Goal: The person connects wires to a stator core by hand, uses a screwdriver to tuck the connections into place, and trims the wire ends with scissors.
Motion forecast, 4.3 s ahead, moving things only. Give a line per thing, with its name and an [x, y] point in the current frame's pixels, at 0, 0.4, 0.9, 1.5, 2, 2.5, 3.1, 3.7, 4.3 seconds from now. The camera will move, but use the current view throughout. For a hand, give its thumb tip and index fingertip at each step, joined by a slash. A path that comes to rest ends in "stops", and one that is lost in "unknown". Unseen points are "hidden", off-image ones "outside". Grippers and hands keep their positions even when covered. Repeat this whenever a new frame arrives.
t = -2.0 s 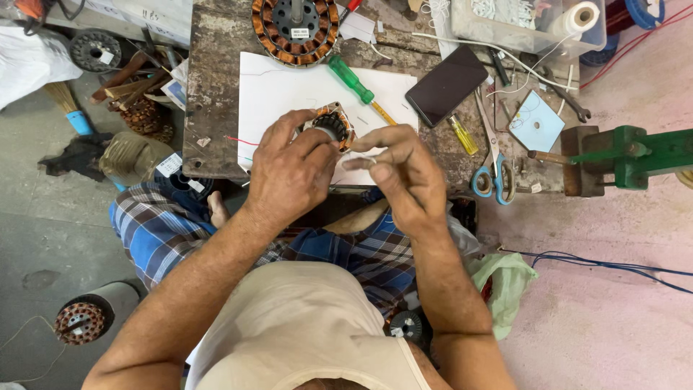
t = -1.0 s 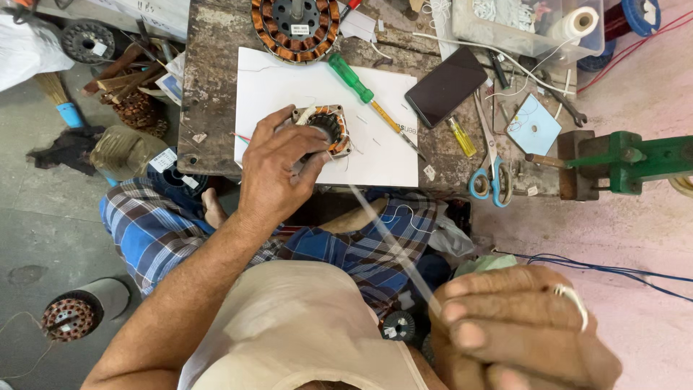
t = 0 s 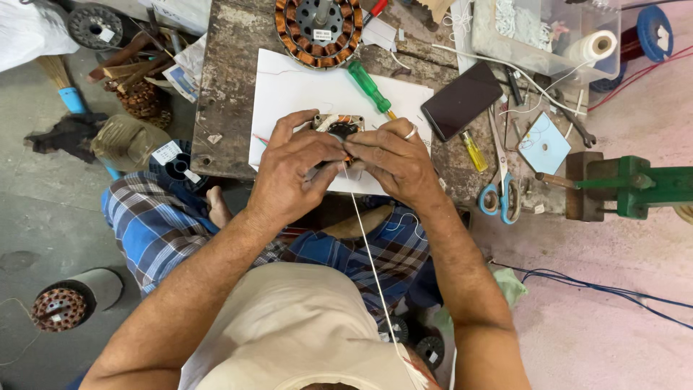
small square stator with copper windings and coloured leads: [338, 140] [339, 138] [340, 140] [343, 138] [349, 152] [354, 159] [354, 158] [354, 159] [351, 147]
white lacing thread: [370, 260] [370, 262] [380, 259] [367, 224] [382, 199] [363, 187] [363, 187] [362, 187] [363, 141]
left hand: [343, 167]/[341, 158] [344, 167]/[342, 158] [343, 168]/[341, 159] [346, 167]/[343, 157] [341, 186]/[344, 183] [343, 196]/[344, 188] [345, 196]/[344, 190] [344, 196]/[343, 190] [340, 184]/[345, 178]
right hand: [350, 170]/[348, 146] [351, 168]/[353, 150] [351, 165]/[354, 152] [446, 380]/[438, 367] [418, 182]/[417, 171] [400, 186]/[395, 178] [403, 182]/[396, 175] [405, 181]/[396, 174] [376, 187]/[358, 168]

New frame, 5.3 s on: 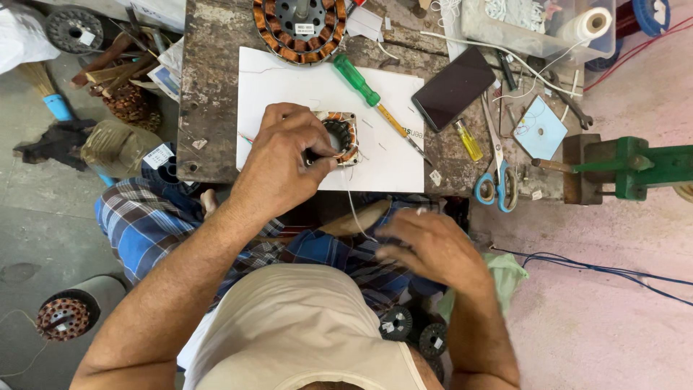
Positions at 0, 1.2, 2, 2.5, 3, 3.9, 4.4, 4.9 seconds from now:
white lacing thread: [353, 209] [344, 123] [452, 211] [381, 219] [388, 224] [349, 180] stops
left hand: [329, 167]/[325, 160] [339, 167]/[338, 153] [340, 162]/[341, 163] [336, 179]/[348, 168] [341, 181]/[348, 168] [341, 186]/[341, 179] stops
right hand: [379, 252]/[384, 231] [345, 136]/[360, 145] [491, 235]/[515, 227] [412, 303]/[437, 302] [480, 274]/[476, 277] [374, 136]/[365, 122] [379, 143]/[359, 125] [371, 144]/[352, 128]

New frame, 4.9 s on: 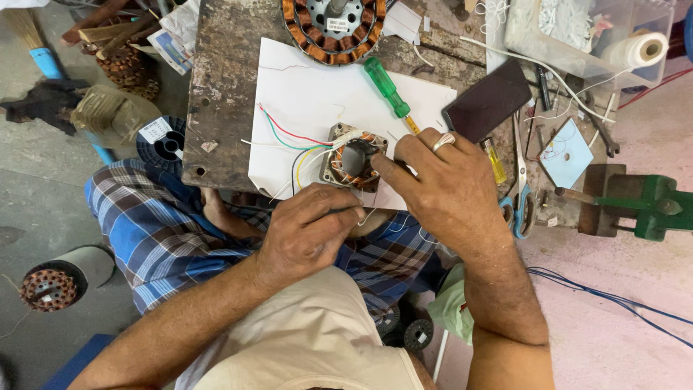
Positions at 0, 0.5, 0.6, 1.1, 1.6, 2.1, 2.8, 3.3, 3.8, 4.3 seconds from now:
white lacing thread: [366, 216] [375, 228] [364, 211] [357, 212] [372, 172] [369, 188] [365, 218] [396, 247] [381, 237] [392, 269]
left hand: [354, 220]/[357, 214] [353, 206]/[353, 200] [354, 202]/[353, 196] [356, 194]/[352, 188] [366, 189]/[362, 185] [364, 174]/[360, 169] [369, 176]/[371, 146] [362, 193]/[363, 174] [363, 190]/[362, 174] [359, 198]/[367, 179]
right hand: [397, 175]/[378, 156] [405, 237]/[408, 221] [406, 215]/[393, 209] [362, 230]/[371, 224] [382, 217]/[386, 214] [339, 238]/[353, 209] [370, 240]/[367, 220] [412, 288]/[406, 273] [406, 289]/[402, 288] [419, 323]/[413, 319]

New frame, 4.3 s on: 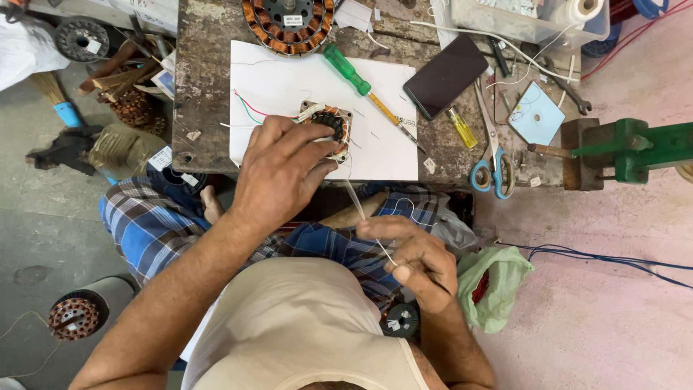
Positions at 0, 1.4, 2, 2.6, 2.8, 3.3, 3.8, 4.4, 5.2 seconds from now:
small square stator with copper windings and coloured leads: [324, 130] [321, 131] [324, 136] [332, 149] [334, 153] [333, 151] [326, 133] [323, 129] [322, 135]
white lacing thread: [366, 222] [384, 215] [351, 200] [359, 182] [359, 181] [349, 180] [330, 168] [338, 167] [353, 194]
left hand: [329, 166]/[331, 146] [321, 159]/[326, 155] [325, 169]/[327, 157] [330, 192]/[333, 179] [329, 196]/[332, 185] [329, 192]/[331, 181] [323, 170]/[324, 163] [327, 165]/[331, 157] [334, 164]/[326, 139]
right hand: [397, 268]/[392, 267] [484, 305]/[510, 293] [416, 264]/[414, 250] [389, 171]/[389, 165] [388, 168]/[375, 152] [373, 169]/[361, 148] [358, 194]/[353, 155] [353, 202]/[351, 194] [352, 207]/[361, 205]

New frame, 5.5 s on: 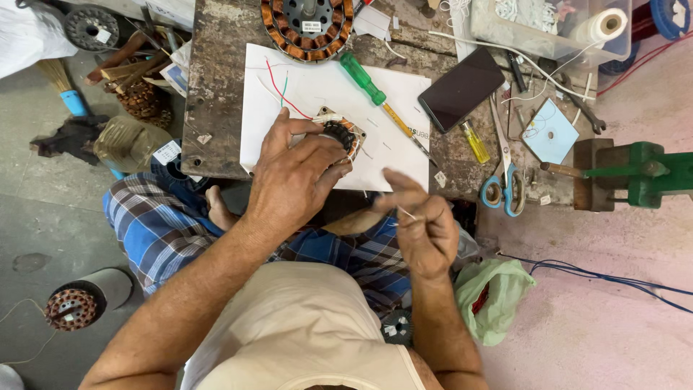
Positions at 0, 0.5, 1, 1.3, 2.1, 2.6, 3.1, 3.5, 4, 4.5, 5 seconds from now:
small square stator with copper windings and coloured leads: [336, 138] [334, 138] [333, 144] [333, 140] [353, 142] [367, 144] stops
white lacing thread: [401, 210] [401, 217] [340, 139] [369, 148] [411, 87] [381, 147] [402, 143] [391, 144] [388, 146] [391, 124] [397, 128]
left hand: [347, 173]/[341, 157] [347, 170]/[344, 160] [347, 174]/[343, 160] [341, 176]/[350, 163] [378, 137]/[377, 126] [363, 122]/[362, 110] [397, 142]/[387, 138] [394, 141]/[378, 136] [397, 141]/[386, 135] [371, 121]/[367, 107] [398, 124]/[391, 119]
right hand: [408, 226]/[405, 225] [398, 221]/[401, 224] [308, 79]/[326, 87] [406, 124]/[411, 131] [413, 66]/[425, 72] [384, 161]/[389, 153] [418, 140]/[428, 139] [393, 149]/[400, 141] [398, 156]/[408, 152] [401, 141]/[415, 139] [399, 136]/[409, 136]

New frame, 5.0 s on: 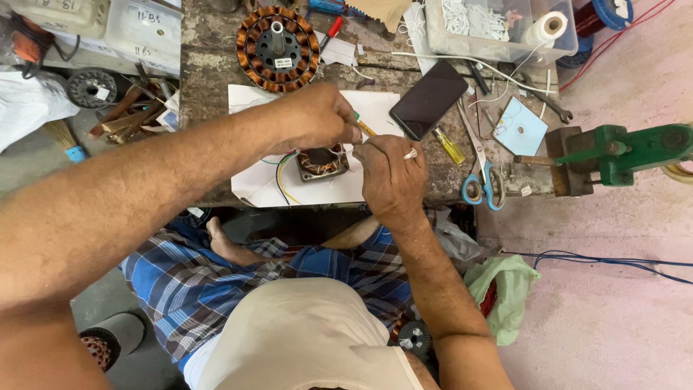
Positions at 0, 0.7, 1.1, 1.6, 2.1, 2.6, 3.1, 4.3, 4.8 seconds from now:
white lacing thread: [355, 143] [347, 149] [346, 148] [349, 145] [345, 151] [350, 142] [350, 155] [336, 151] [335, 183]
left hand: [357, 140]/[351, 136] [348, 148]/[339, 143] [347, 143]/[337, 142] [346, 141]/[338, 142] [347, 145]/[339, 142] [349, 144]/[340, 140] [325, 146]/[315, 138] [324, 64]/[308, 91] [339, 158]/[347, 116]
right hand: [357, 150]/[364, 148] [348, 148]/[348, 143] [341, 159]/[349, 144] [347, 150]/[354, 138] [339, 160]/[346, 143] [356, 148]/[358, 145] [382, 164]/[383, 161] [365, 162]/[367, 165] [345, 182]/[345, 185]

